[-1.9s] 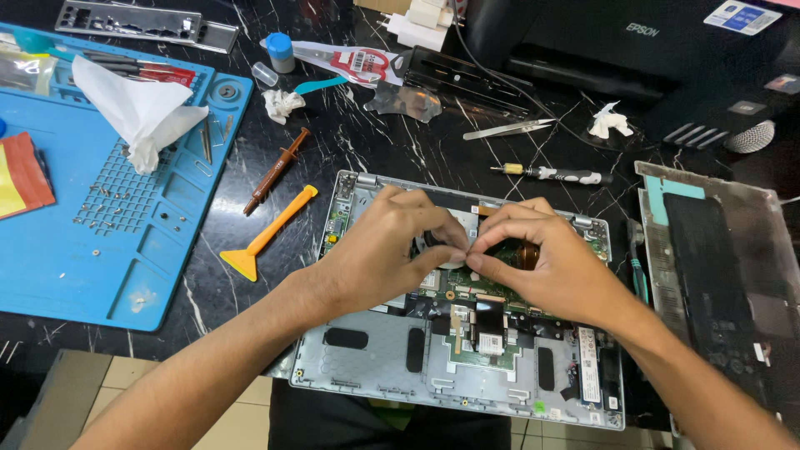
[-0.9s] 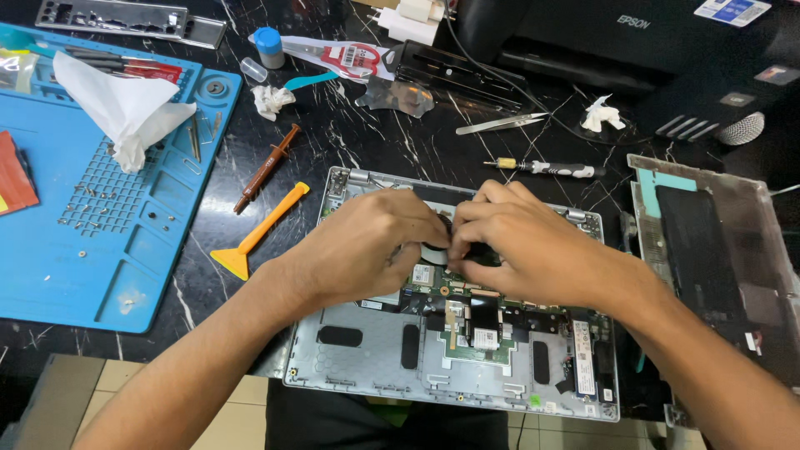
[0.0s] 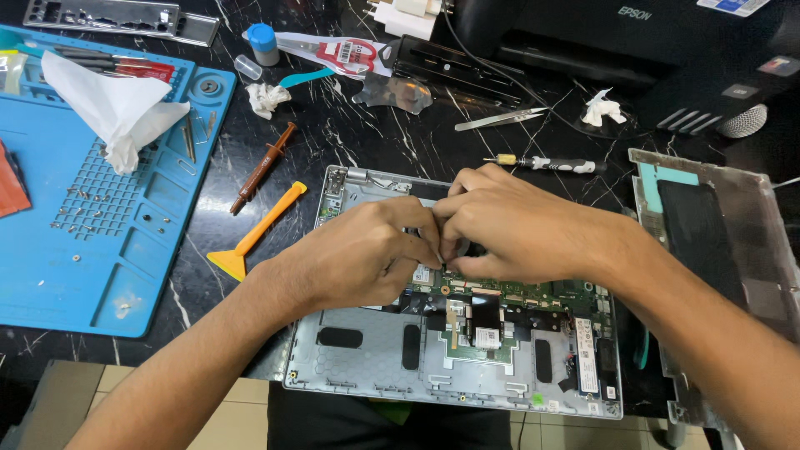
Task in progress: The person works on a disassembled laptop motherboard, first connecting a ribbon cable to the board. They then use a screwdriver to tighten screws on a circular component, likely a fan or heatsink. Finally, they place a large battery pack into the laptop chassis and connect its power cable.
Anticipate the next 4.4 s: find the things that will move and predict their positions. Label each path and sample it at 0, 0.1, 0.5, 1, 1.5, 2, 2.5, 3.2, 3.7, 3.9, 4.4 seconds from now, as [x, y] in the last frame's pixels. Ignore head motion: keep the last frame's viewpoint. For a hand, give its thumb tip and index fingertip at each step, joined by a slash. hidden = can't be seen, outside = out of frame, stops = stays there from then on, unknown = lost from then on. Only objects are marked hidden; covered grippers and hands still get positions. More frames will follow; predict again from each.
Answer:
left hand: [405, 254]/[441, 268] [406, 253]/[440, 267] [407, 252]/[439, 266] [409, 256]/[441, 267] [415, 267]/[444, 273] [423, 278]/[441, 278] [424, 273]/[444, 275] [424, 267]/[449, 276] [432, 270]/[451, 271] [436, 265]/[454, 265] [444, 256]/[457, 248]

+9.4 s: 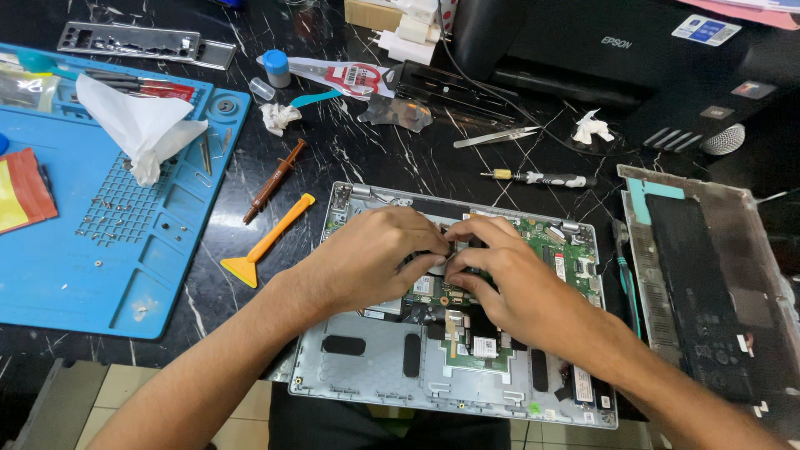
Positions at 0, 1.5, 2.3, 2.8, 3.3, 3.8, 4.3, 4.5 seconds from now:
thin black fan cable with small connector: [448, 256] [448, 258] [448, 257] [448, 259] [449, 258] [450, 258] [466, 276] [466, 276]
left hand: [439, 255]/[446, 254] [437, 256]/[444, 255] [440, 256]/[445, 254] [439, 257]/[447, 253] [440, 257]/[446, 254] [443, 255]/[448, 253] [455, 288]/[460, 269] [453, 294]/[460, 278]
right hand: [452, 279]/[448, 287] [451, 279]/[450, 293] [451, 280]/[448, 295] [452, 275]/[452, 287] [455, 282]/[454, 295] [455, 274]/[452, 286] [485, 289]/[477, 280] [478, 288]/[475, 278]

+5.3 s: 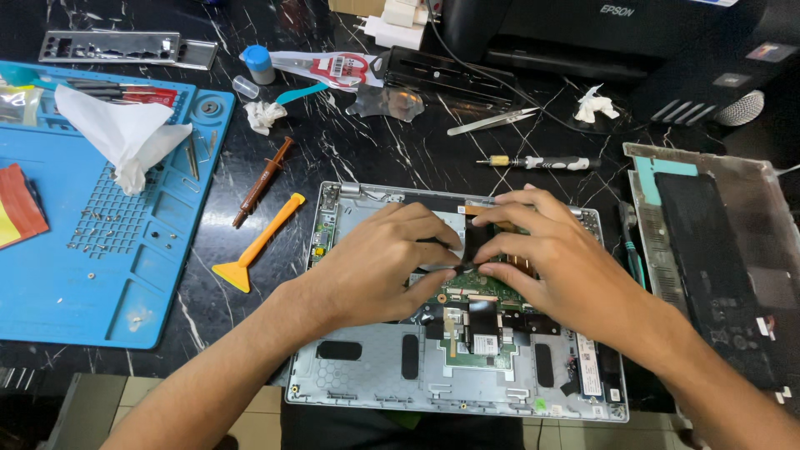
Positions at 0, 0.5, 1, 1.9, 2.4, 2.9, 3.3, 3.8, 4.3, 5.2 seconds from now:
left hand: [453, 277]/[459, 264] [456, 273]/[463, 266] [451, 265]/[466, 257] [458, 273]/[465, 271] [452, 261]/[463, 261] [461, 262]/[470, 251] [457, 267]/[460, 262] [446, 262]/[455, 264] [449, 263]/[454, 264] [458, 269]/[450, 265]
right hand: [482, 278]/[478, 266] [477, 276]/[474, 270] [480, 266]/[470, 253] [475, 272]/[477, 257] [469, 283]/[467, 269] [467, 274]/[467, 262] [470, 269]/[465, 265] [470, 275]/[465, 269] [462, 276]/[465, 271] [462, 273]/[466, 275]

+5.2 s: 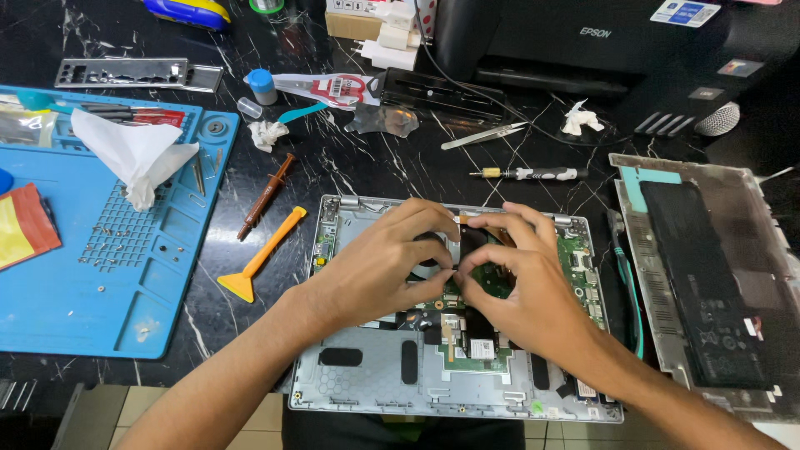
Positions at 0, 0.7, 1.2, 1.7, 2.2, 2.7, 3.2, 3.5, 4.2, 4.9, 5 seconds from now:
left hand: [452, 276]/[445, 273] [449, 270]/[443, 268] [449, 272]/[444, 269] [443, 274]/[443, 272] [441, 276]/[444, 269] [434, 280]/[440, 274] [433, 257]/[459, 265] [444, 265]/[466, 262] [443, 269]/[453, 275] stops
right hand: [457, 280]/[461, 283] [456, 280]/[457, 289] [465, 276]/[466, 265] [455, 288]/[461, 285] [456, 288]/[461, 282] [458, 283]/[460, 276] [456, 281]/[458, 281] [462, 283]/[462, 287] stops

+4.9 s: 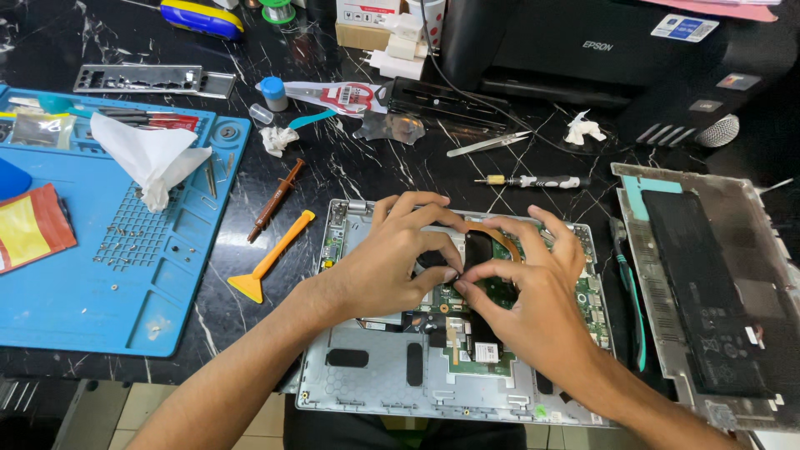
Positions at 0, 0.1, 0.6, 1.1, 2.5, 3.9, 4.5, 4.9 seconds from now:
left hand: [447, 272]/[455, 274] [448, 274]/[456, 274] [444, 268]/[451, 271] [459, 274]/[462, 276] [474, 291]/[456, 266] [435, 300]/[445, 294] [434, 310]/[444, 300] [444, 318]/[449, 301]
right hand: [459, 287]/[462, 290] [459, 286]/[461, 291] [465, 293]/[466, 298] [469, 301]/[468, 300] [471, 279]/[467, 275] [478, 272]/[486, 285] [476, 282]/[490, 290] [497, 271]/[487, 279]

